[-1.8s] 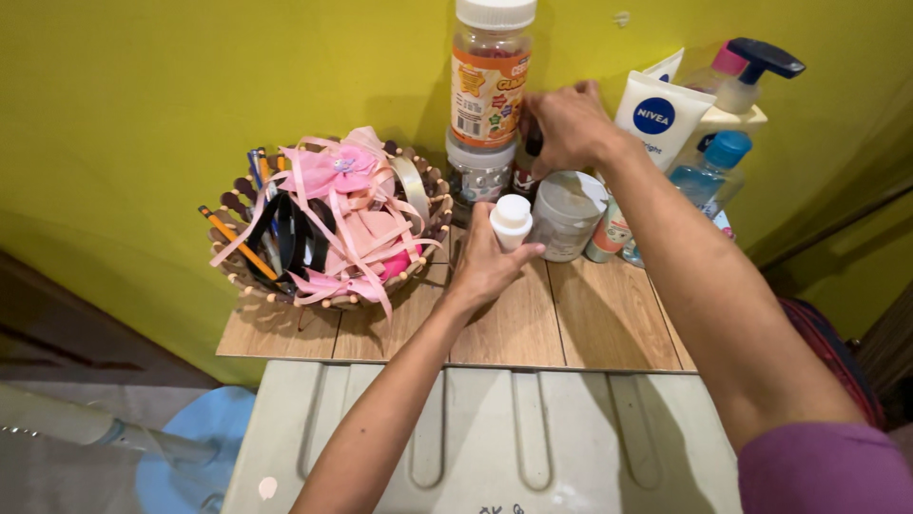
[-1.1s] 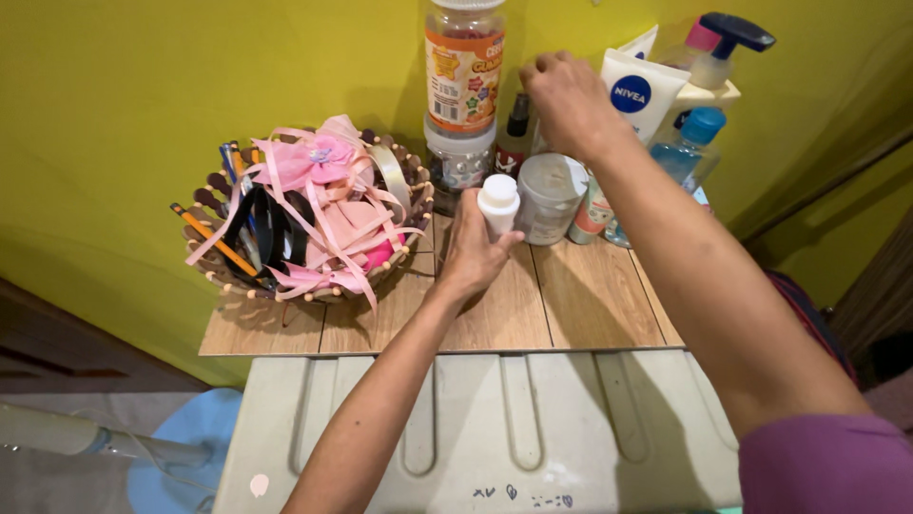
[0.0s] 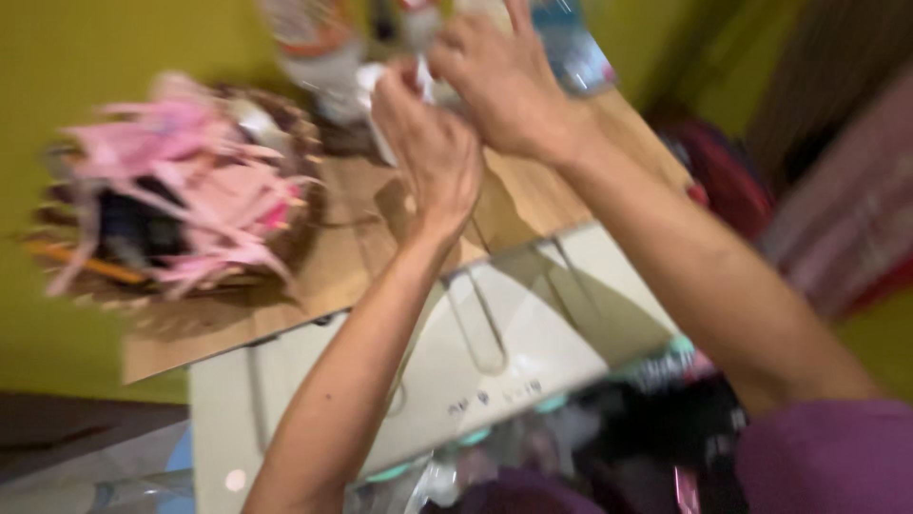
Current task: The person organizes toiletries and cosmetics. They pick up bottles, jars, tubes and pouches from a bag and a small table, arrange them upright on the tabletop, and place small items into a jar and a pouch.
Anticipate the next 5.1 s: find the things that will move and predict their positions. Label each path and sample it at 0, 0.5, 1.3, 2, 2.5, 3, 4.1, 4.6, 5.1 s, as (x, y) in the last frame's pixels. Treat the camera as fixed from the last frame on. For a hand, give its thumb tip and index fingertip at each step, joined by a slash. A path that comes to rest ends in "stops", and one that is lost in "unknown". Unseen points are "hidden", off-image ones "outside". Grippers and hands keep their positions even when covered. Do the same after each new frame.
clear ethyl alcohol bottle with pink cap: hidden hidden hidden hidden (827, 466) (863, 453) outside (450, 141) (416, 99)
pink and white Belo bottle: hidden hidden outside outside outside outside outside (646, 177) (518, 109)
white patterned coin purse: hidden hidden (856, 505) outside outside outside hidden hidden hidden
left hand: (437, 113)/(420, 73) (862, 275)/(854, 273) (816, 500)/(819, 489) (825, 500)/(832, 476) (795, 479)/(800, 460) (839, 464)/(836, 437) outside/(908, 359) (502, 186)/(441, 158) (451, 141)/(409, 115)
right hand: (465, 106)/(447, 72) outside outside outside outside (887, 507)/(909, 489) outside (664, 154)/(662, 105) (521, 91)/(508, 62)

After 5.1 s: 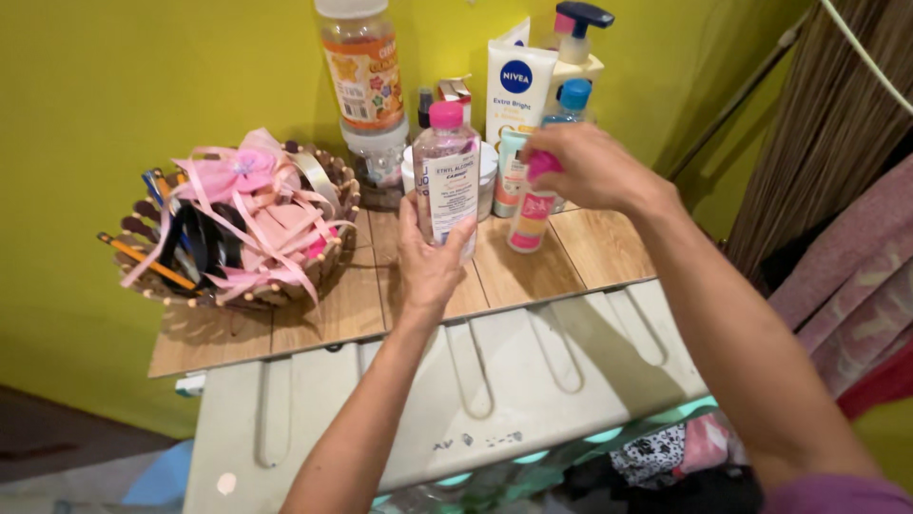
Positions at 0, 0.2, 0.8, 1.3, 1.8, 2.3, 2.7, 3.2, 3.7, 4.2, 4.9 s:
clear ethyl alcohol bottle with pink cap: (448, 183) (451, 199) (507, 210) (575, 218) (590, 202) (600, 187) (609, 182) (612, 183) (601, 182) (594, 157) (586, 169)
pink and white Belo bottle: (534, 203) (524, 197) (554, 180) stops
blue ethyl alcohol bottle: (562, 126) (562, 126) (562, 126) (562, 126) (562, 126) (562, 126) (562, 126) (560, 152) (561, 145) (588, 90) (584, 108)
left hand: (472, 220)/(440, 194) (475, 229)/(445, 202) (514, 248)/(489, 202) (590, 255)/(553, 190) (583, 150)/(541, 100) (593, 203)/(585, 118) (567, 170)/(566, 103) (589, 109)/(589, 67) (602, 97)/(588, 55) (605, 75)/(589, 66) (593, 190)/(527, 138)
right hand: (538, 189)/(530, 165) (533, 181)/(517, 155) (514, 199)/(497, 141) (578, 205)/(581, 164) (577, 170)/(594, 147) (585, 138)/(616, 136) (595, 147)/(624, 133) (602, 145)/(632, 132) (567, 208)/(607, 147) (564, 206)/(593, 159) (611, 189)/(622, 150)

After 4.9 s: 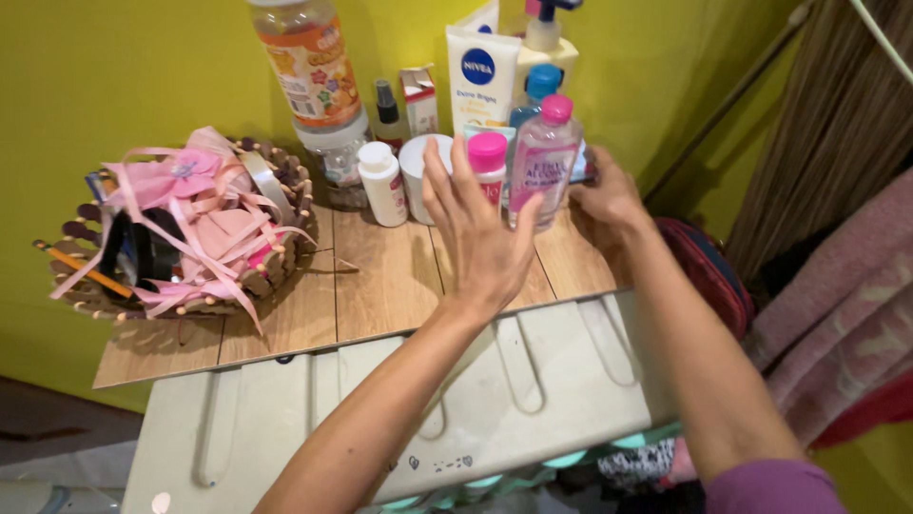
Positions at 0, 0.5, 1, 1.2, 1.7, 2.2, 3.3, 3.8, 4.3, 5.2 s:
left hand: (530, 200)/(446, 147) (503, 208)/(460, 163) (544, 216)/(496, 175) (675, 279)/(638, 244) outside outside outside outside outside outside
right hand: (573, 189)/(586, 146) (542, 214)/(565, 167) (556, 212)/(585, 172) (663, 253)/(681, 255) outside outside outside outside outside outside

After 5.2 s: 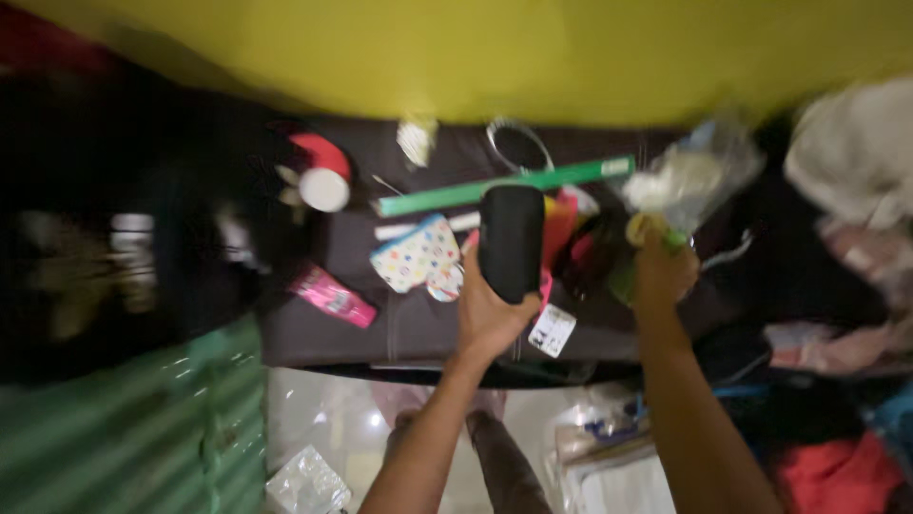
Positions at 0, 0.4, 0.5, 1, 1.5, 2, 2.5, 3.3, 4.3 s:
black zippered glasses case: (511, 243) (334, 316) outside hidden hidden hidden hidden hidden hidden
small green bottle: (639, 268) (543, 212) (396, 231) hidden hidden hidden hidden hidden hidden
small jar with yellow-labelled lid: (646, 231) (505, 131) (304, 102) hidden hidden hidden hidden hidden hidden
left hand: (536, 292)/(482, 234) (413, 465)/(243, 346) outside unknown
right hand: (646, 226)/(662, 238) (523, 148)/(544, 120) (321, 123)/(312, 38) unknown

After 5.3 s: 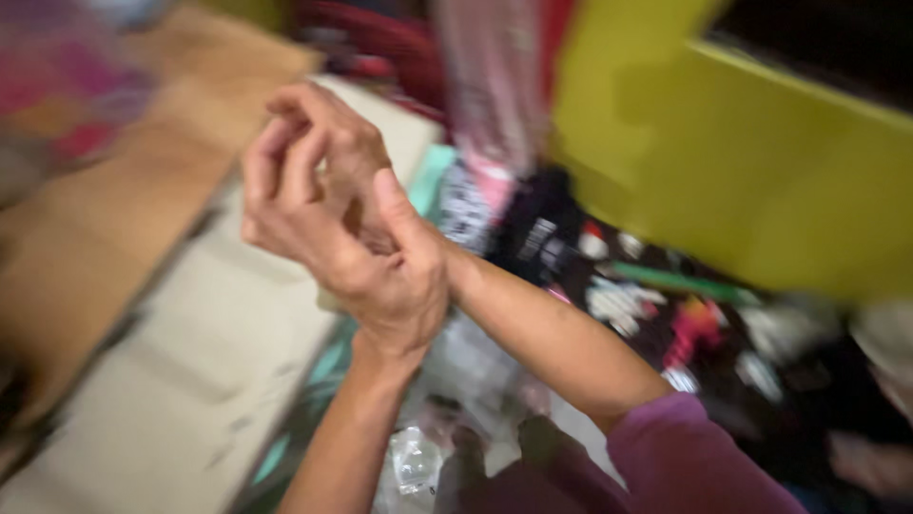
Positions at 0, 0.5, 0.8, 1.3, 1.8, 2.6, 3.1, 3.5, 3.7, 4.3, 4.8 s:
yellow and pink sunscreen pouch: (698, 320) (698, 320) (698, 320) (698, 320) (745, 307) (544, 176) outside outside outside outside outside
left hand: (387, 177)/(331, 146) (742, 265)/(744, 247) (717, 330)/(718, 325) (727, 319)/(713, 299) (756, 288)/(754, 292) (524, 277)/(508, 274) outside outside outside outside outside
right hand: (288, 167)/(289, 116) (713, 278)/(717, 274) (739, 350)/(740, 345) (761, 347)/(801, 351) (763, 352)/(794, 362) (618, 218)/(608, 195) outside outside outside outside outside

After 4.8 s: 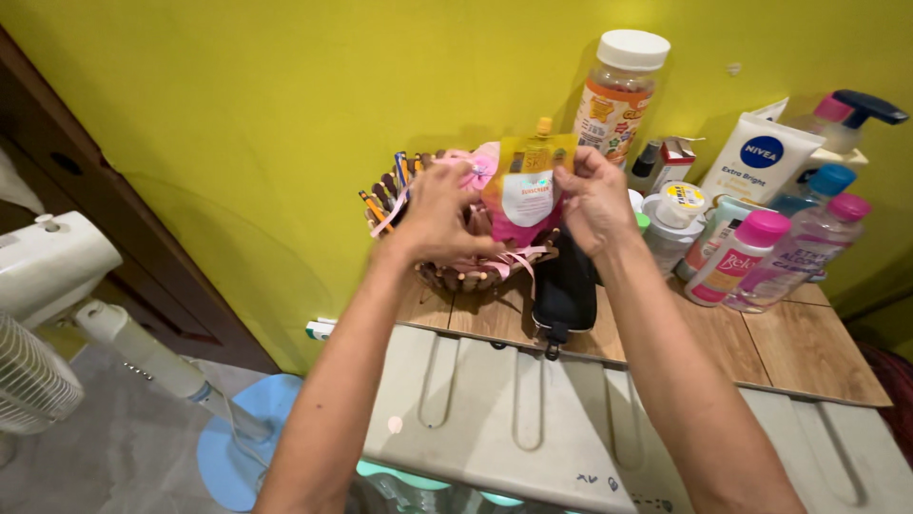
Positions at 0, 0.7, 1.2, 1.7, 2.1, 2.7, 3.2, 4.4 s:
yellow and pink sunscreen pouch: (528, 188) (500, 214) (486, 215) (479, 222) (474, 223) (474, 223) (474, 223) hidden
left hand: (496, 252)/(481, 203) (426, 221)/(409, 180) (384, 231)/(383, 204) (380, 204)/(370, 191) (401, 183)/(374, 162) (547, 330)/(533, 287) (752, 336)/(755, 318) outside
right hand: (558, 167)/(562, 152) (532, 201)/(530, 183) (519, 208)/(522, 191) (521, 207)/(524, 189) (577, 216)/(580, 208) (583, 301)/(604, 297) (707, 336)/(699, 314) outside

